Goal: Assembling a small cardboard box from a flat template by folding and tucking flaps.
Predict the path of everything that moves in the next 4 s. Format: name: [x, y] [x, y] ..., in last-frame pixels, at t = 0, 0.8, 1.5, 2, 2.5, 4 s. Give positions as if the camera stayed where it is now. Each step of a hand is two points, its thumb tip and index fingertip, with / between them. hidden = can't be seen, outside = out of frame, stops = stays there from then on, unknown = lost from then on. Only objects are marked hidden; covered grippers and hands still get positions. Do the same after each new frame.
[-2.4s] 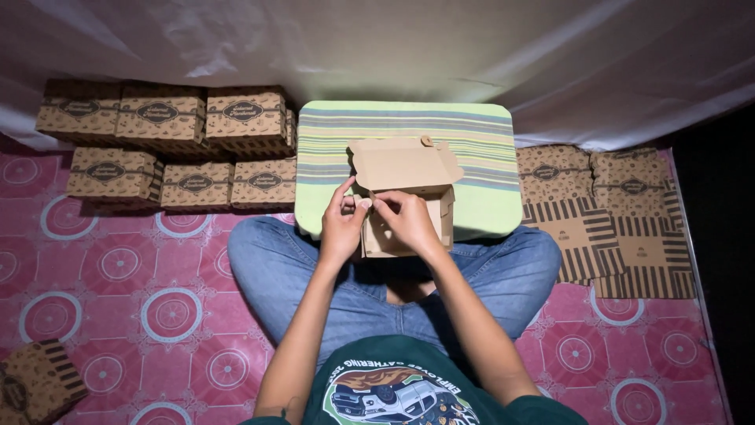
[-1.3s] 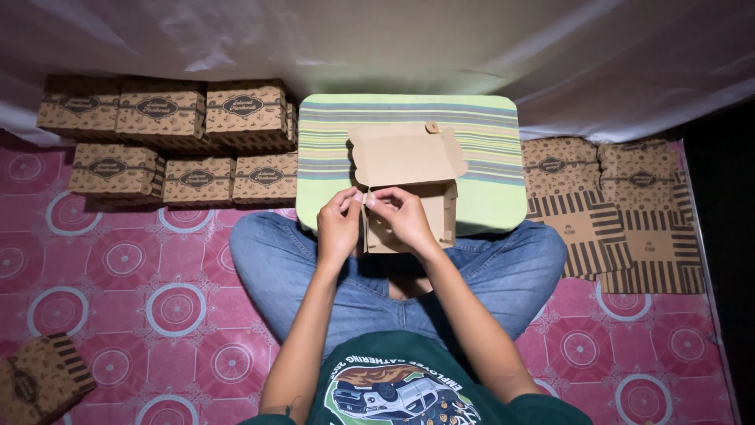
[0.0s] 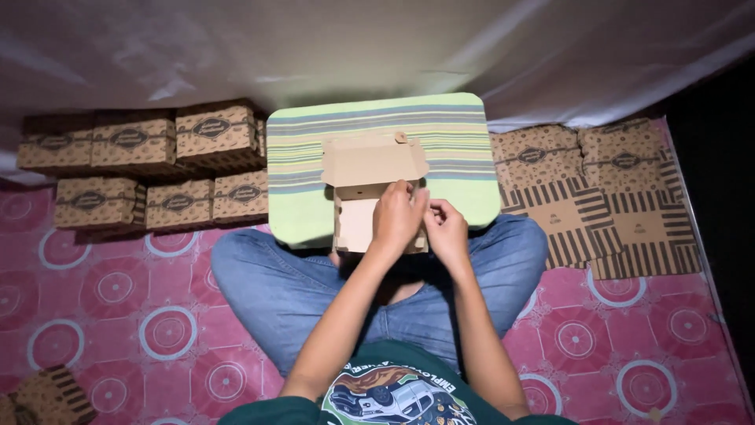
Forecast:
left hand: [425, 192]/[412, 194] [414, 205]/[418, 194] [413, 216]/[419, 196] [416, 212]/[420, 197] [414, 211]/[416, 195] [327, 159]/[327, 132]
right hand: [426, 214]/[424, 206] [427, 200]/[424, 204] [427, 203]/[425, 207] [422, 203]/[420, 207] [426, 204]/[422, 202] [407, 127]/[413, 122]

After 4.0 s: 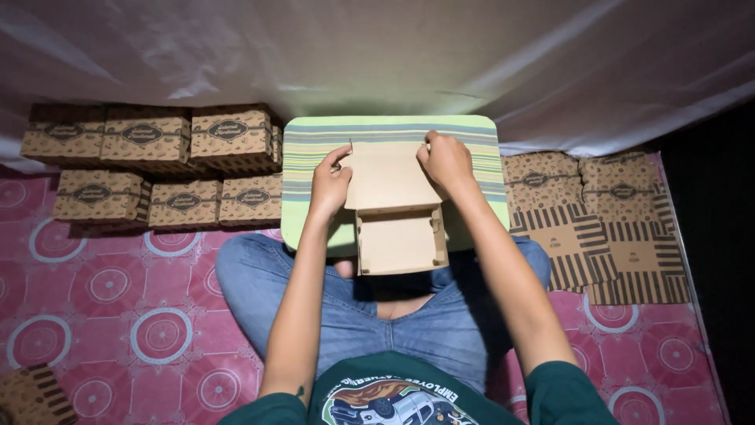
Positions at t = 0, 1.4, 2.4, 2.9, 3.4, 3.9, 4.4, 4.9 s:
patterned brown cardboard box: [396, 209] [412, 229] [415, 232] [414, 234] [412, 235] [414, 233] [411, 233] [392, 229]
left hand: [348, 172]/[349, 146] [372, 181]/[379, 180] [380, 188]/[383, 187] [381, 194]/[381, 191] [382, 195]/[383, 190] [389, 198]/[384, 180] [375, 185]/[375, 177] [350, 174]/[344, 163]
right hand: [423, 147]/[429, 144] [387, 191]/[388, 187] [387, 196]/[389, 195] [386, 202]/[392, 191] [383, 205]/[391, 191] [397, 196]/[399, 189] [390, 204]/[384, 197] [460, 207]/[466, 202]

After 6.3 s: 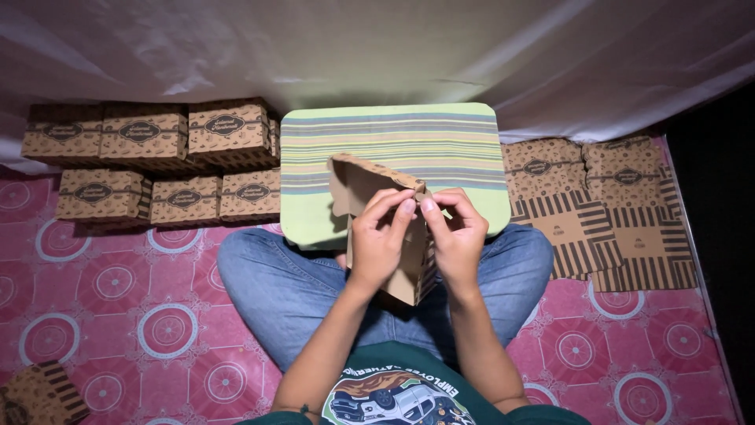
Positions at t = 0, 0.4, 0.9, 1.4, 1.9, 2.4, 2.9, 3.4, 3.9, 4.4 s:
patterned brown cardboard box: [389, 224] [394, 227] [390, 224] [400, 222] [401, 178] [402, 180] [397, 182] stops
left hand: [411, 202]/[417, 192] [407, 202]/[410, 196] [407, 201]/[411, 194] [395, 214]/[409, 201] [348, 134]/[353, 113] [357, 185]/[363, 168] [360, 215]/[360, 198] [358, 219]/[362, 204] [354, 219]/[360, 204] [367, 220]/[356, 188]
right hand: [426, 198]/[427, 200] [421, 204]/[417, 198] [411, 206]/[419, 193] [448, 179]/[443, 160] [456, 130]/[454, 112] [452, 178]/[445, 160] [442, 210]/[431, 188] [437, 215]/[428, 194] [436, 217]/[429, 198] [425, 225]/[434, 191]

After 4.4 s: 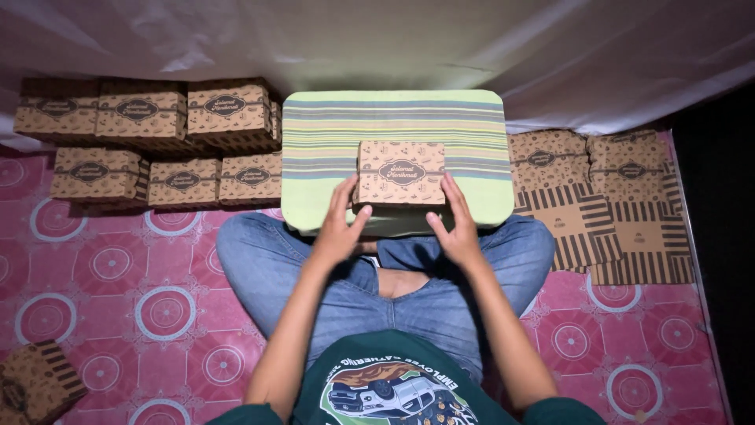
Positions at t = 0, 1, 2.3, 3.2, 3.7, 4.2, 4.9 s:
patterned brown cardboard box: [401, 174] [266, 186] [178, 181] [173, 180] [175, 182] [171, 167] [171, 167]
left hand: [370, 207]/[359, 174] [259, 204]/[220, 227] [160, 194]/[156, 215] [173, 197]/[161, 214] [169, 197]/[169, 209] [189, 200]/[166, 209] [345, 195]/[337, 176]
right hand: [429, 213]/[440, 179] [387, 217]/[385, 193] [451, 208]/[446, 197] [450, 212]/[445, 202] [452, 216]/[447, 208] [460, 212]/[455, 203] [513, 165]/[516, 156]

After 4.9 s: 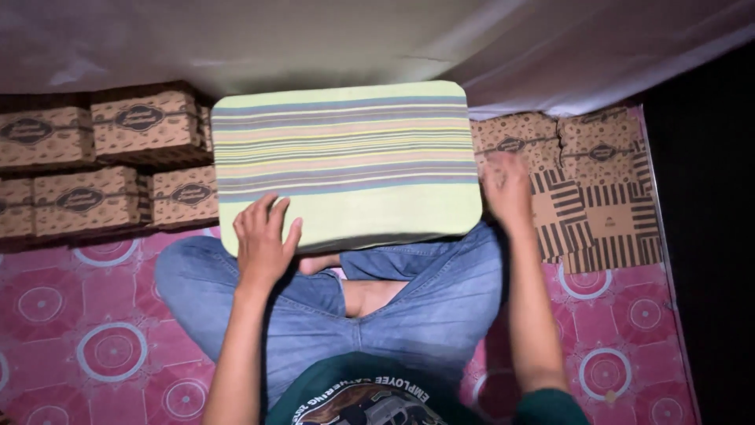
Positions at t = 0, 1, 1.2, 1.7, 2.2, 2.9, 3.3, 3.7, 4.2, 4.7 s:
flat cardboard box template: [528, 187] [528, 187] [528, 187] [528, 187] [528, 187] [528, 187] [528, 187] [527, 181] [536, 183] [607, 184]
right hand: [485, 168]/[488, 158] [471, 160]/[489, 139] [468, 160]/[481, 128] [476, 154]/[469, 123] [476, 154]/[472, 122] [477, 153]/[475, 122] [476, 149]/[474, 127] [470, 127]/[470, 124] [522, 151]/[519, 135] [722, 187]/[707, 150]

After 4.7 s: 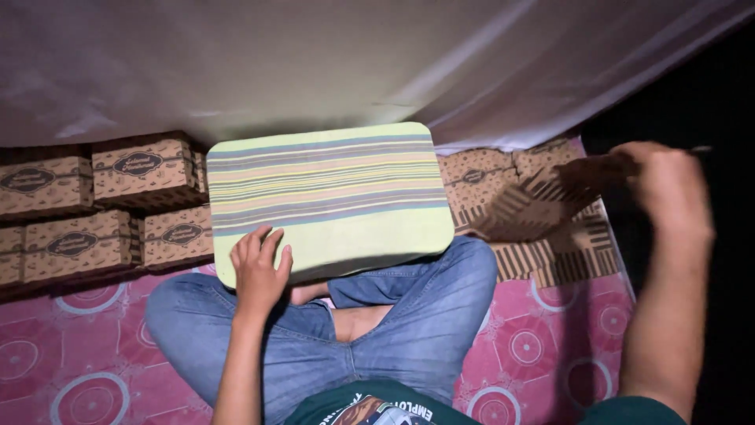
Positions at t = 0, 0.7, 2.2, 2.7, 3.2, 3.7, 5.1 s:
flat cardboard box template: [554, 195] [378, 205] [347, 200] [348, 201] [337, 203] [335, 197] [344, 194]
left hand: [288, 250]/[279, 233] [264, 248]/[242, 215] [321, 266]/[289, 243] [324, 270]/[289, 245] [256, 280]/[236, 252] [260, 264]/[257, 258] [344, 255]/[329, 241]
right hand: [636, 184]/[618, 155] [483, 256]/[475, 258] [255, 189]/[261, 152] [281, 238]/[275, 203] [355, 262]/[353, 237] [325, 249]/[321, 241] [370, 243]/[365, 221]

